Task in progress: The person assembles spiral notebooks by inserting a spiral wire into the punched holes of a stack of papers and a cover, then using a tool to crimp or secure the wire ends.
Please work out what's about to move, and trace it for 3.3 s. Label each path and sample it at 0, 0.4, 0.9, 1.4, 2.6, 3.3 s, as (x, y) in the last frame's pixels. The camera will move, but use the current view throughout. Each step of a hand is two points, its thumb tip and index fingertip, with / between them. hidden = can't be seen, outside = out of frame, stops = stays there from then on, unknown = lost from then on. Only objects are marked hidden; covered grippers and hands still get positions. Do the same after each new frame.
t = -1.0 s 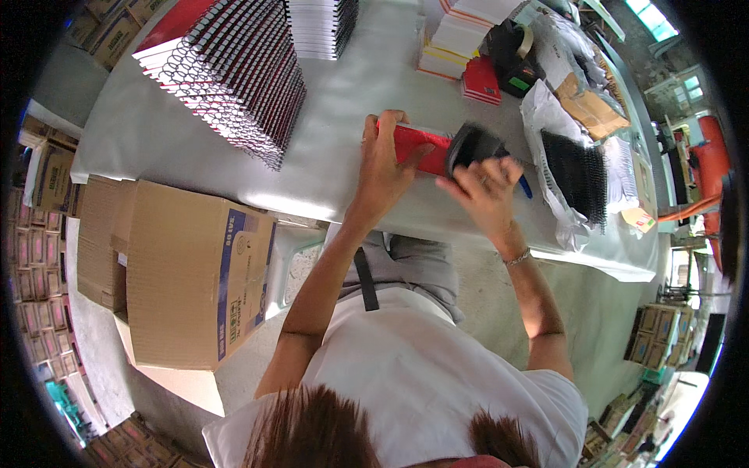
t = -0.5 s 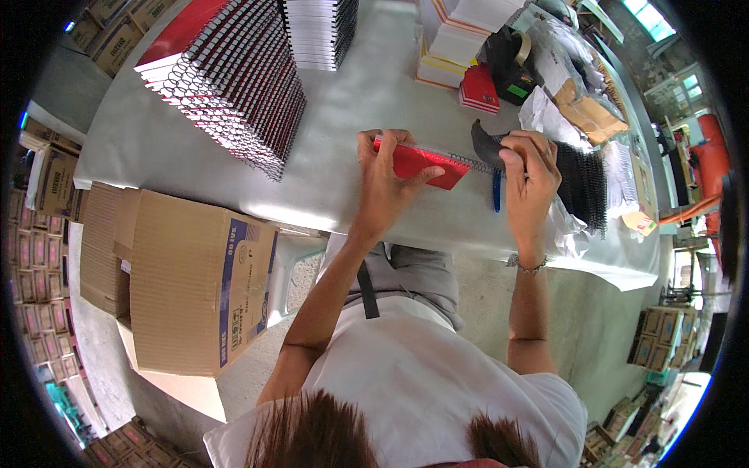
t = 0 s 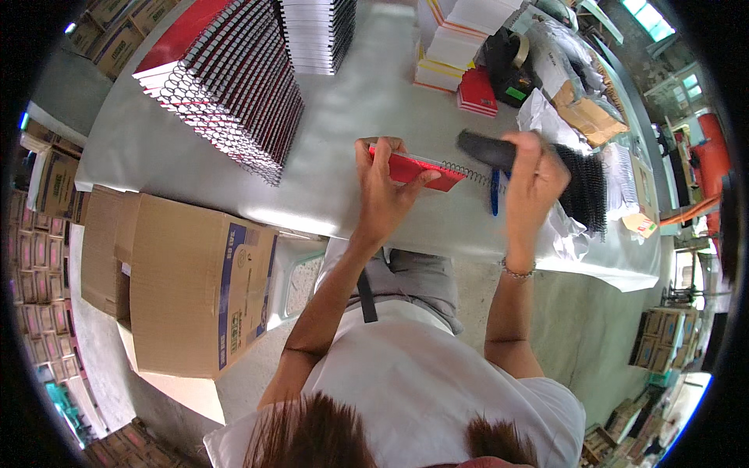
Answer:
black rubber coil-spinning pad: (490, 151) (470, 153) (452, 155) (448, 151) (437, 138) (430, 143)
black spiral wire: (463, 172) (459, 172) (443, 166) (440, 166) (426, 150) (426, 150)
left hand: (441, 176)/(402, 149) (440, 178)/(403, 151) (436, 174)/(406, 149) (432, 173)/(408, 148) (413, 160)/(397, 143) (411, 160)/(398, 144)
right hand: (498, 137)/(495, 137) (465, 135)/(475, 151) (448, 130)/(467, 150) (438, 141)/(464, 150) (429, 108)/(454, 123) (412, 113)/(440, 126)

